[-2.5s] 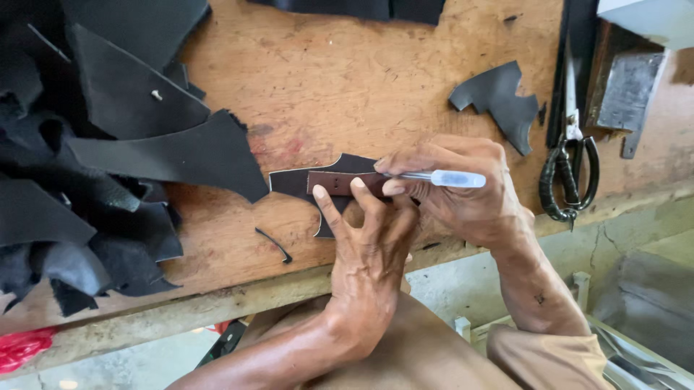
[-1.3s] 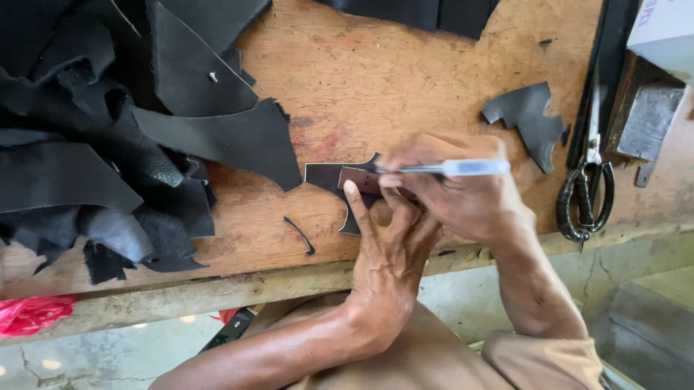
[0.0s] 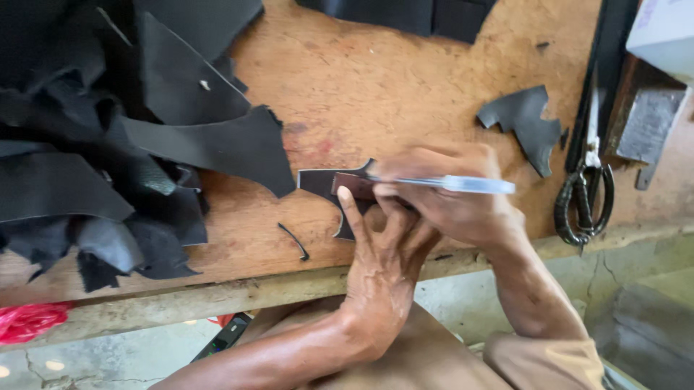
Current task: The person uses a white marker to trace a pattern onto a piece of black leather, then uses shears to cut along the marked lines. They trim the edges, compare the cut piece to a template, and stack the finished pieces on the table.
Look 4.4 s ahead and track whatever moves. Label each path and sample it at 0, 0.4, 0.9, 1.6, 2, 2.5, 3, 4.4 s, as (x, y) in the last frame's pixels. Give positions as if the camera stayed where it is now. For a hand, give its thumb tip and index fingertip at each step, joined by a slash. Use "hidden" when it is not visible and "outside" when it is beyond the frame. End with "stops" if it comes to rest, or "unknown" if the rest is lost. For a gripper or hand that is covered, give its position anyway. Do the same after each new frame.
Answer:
white marker pen: (445, 183) (455, 183) (510, 186) (420, 163) (347, 135) (507, 174) (524, 196) (583, 209)
brown pattern template: (367, 186) (366, 187) (400, 194) (372, 188) (362, 189) (395, 190) stops
small curved black leather piece: hidden hidden (417, 175) (440, 176) (427, 174) (410, 172) (421, 175) (423, 174)
left hand: (398, 260)/(440, 208) (395, 255)/(430, 204) (400, 254)/(455, 201) (396, 251)/(432, 203) (401, 265)/(448, 210) (399, 253)/(452, 203) (412, 260)/(458, 203) (417, 260)/(460, 202)
right hand: (391, 188)/(393, 173) (400, 193)/(402, 183) (437, 188)/(448, 175) (398, 180)/(405, 171) (334, 174)/(338, 153) (439, 184)/(445, 173) (460, 197)/(466, 187) (493, 191)/(502, 187)

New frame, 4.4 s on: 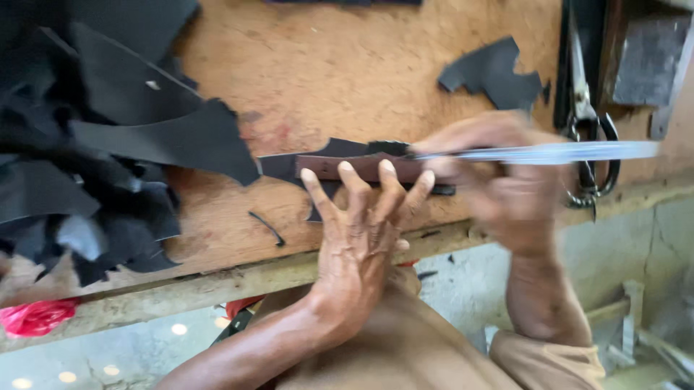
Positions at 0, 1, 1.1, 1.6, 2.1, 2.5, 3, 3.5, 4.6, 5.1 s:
white marker pen: (531, 154) (322, 134) (324, 123) (568, 111) (558, 206) (543, 217) (554, 214) (486, 221) (410, 201) (386, 185)
brown pattern template: (369, 169) hidden hidden (355, 159) (448, 172) (331, 170) (339, 171) (342, 168) hidden hidden
small curved black leather piece: (390, 148) hidden hidden (410, 147) (449, 161) (452, 163) (450, 160) (433, 157) hidden (426, 179)
left hand: (399, 238)/(429, 172) (395, 251)/(411, 201) (392, 251)/(418, 194) (382, 226)/(420, 158) (378, 206)/(435, 178) (467, 204)/(445, 186) (497, 189)/(427, 182) (474, 173)/(417, 188) (472, 170)/(388, 187) (443, 176)/(399, 189)
right hand: (435, 150)/(444, 144) (289, 167)/(292, 150) (287, 165)/(290, 148) (501, 106)/(538, 97) (490, 197)/(504, 191) (465, 200)/(476, 187) (492, 193)/(500, 189) (426, 201)/(434, 190) (358, 186)/(355, 172) (343, 184)/(343, 177)

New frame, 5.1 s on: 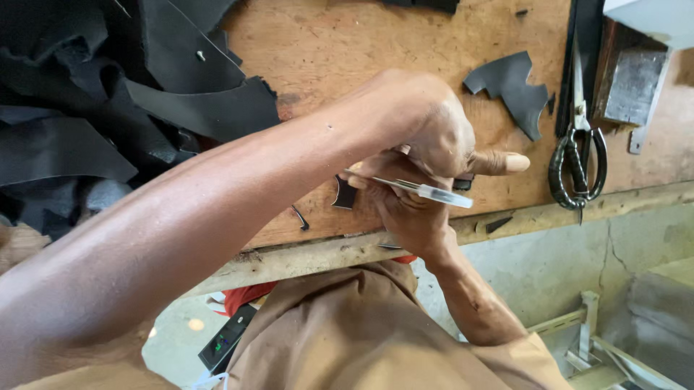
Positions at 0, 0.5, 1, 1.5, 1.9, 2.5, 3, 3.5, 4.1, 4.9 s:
white marker pen: (412, 187) (417, 192) (441, 194) (457, 205) (547, 219) (526, 84) (519, 93) stops
brown pattern template: hidden hidden hidden (368, 167) (367, 166) (414, 175) (406, 180) (426, 65) (417, 42) (417, 42)
black-handled shears: (579, 122) (579, 122) (579, 122) (579, 122) (579, 122) (579, 122) (579, 122) (579, 122) (579, 122) (578, 146)
small curved black leather piece: (463, 182) (463, 186) (458, 188) (454, 190) (450, 191) (460, 172) (451, 176) (451, 176) (451, 176) (469, 182)
left hand: (472, 182)/(421, 192) (455, 185)/(424, 191) (449, 177)/(425, 186) (442, 180)/(422, 186) (517, 185)/(435, 170) (445, 263)/(445, 185) (421, 294)/(424, 253) (341, 242)/(341, 239) (341, 233)/(342, 230) (462, 197)/(466, 144)
right hand: (366, 185)/(368, 177) (374, 184)/(372, 173) (387, 180)/(383, 165) (414, 191)/(413, 181) (489, 204)/(495, 197) (504, 136)/(531, 100) (461, 191)/(463, 181) (484, 96)/(492, 91) (504, 184)/(512, 172) (570, 204)/(607, 180)

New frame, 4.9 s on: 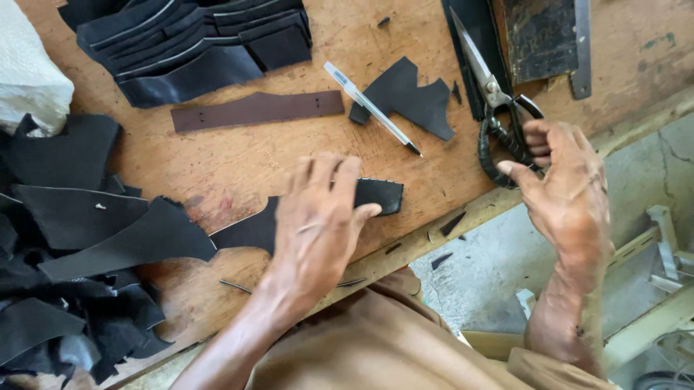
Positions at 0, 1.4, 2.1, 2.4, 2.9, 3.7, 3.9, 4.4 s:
black-handled shears: (498, 100) (417, 263) (418, 270) (489, 200) (492, 159) (429, 250) (439, 248) (410, 260)
small curved black leather piece: (374, 195) (350, 203) (359, 213) (384, 246) (377, 168) (350, 150) (344, 144) (349, 150)
left hand: (375, 210)/(353, 163) (367, 209)/(375, 195) (379, 221)/(385, 201) (397, 276)/(399, 258) (378, 188)/(385, 184) (346, 175)/(310, 133) (350, 177)/(346, 160) (358, 190)/(352, 159)
right hand: (504, 165)/(530, 127) (401, 311)/(407, 290) (402, 301)/(415, 309) (433, 267)/(449, 243) (437, 218)/(443, 203) (438, 308)/(421, 293) (414, 297)/(423, 297) (399, 299)/(409, 296)

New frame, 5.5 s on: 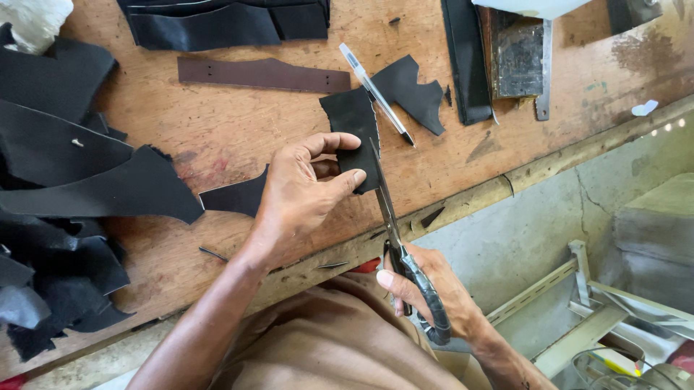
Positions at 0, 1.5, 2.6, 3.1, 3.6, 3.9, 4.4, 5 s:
small curved black leather piece: (354, 136) (348, 136) (357, 152) (356, 157) (367, 173) stops
right hand: (381, 275)/(392, 283) (376, 274)/(392, 284) (376, 267)/(391, 279) (376, 272)/(392, 286) (380, 265)/(383, 269) (380, 266)/(389, 275) stops

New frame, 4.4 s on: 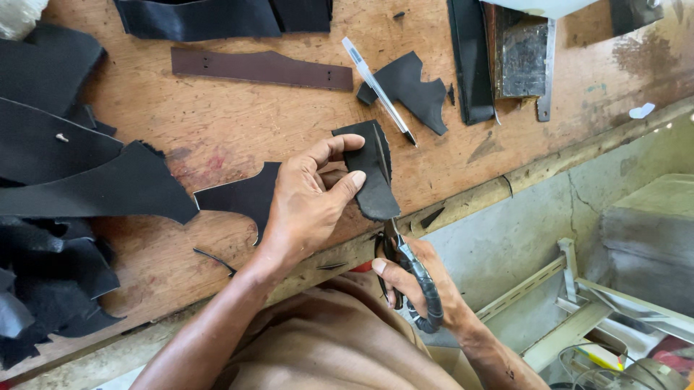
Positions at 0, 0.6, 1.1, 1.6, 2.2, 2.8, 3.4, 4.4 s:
small curved black leather piece: (369, 168) (371, 166) (375, 165) (378, 168) (364, 187) stops
left hand: (362, 177)/(362, 143) (365, 175)/(362, 141) (368, 173)/(363, 139) (371, 175)/(367, 143) (368, 183)/(370, 158) stops
right hand: (378, 265)/(388, 272) (373, 263)/(386, 277) (368, 262)/(377, 278) (361, 264)/(372, 277) (380, 275)/(377, 279) (387, 262)/(390, 272) (384, 257)/(386, 265) (376, 257)/(384, 269)

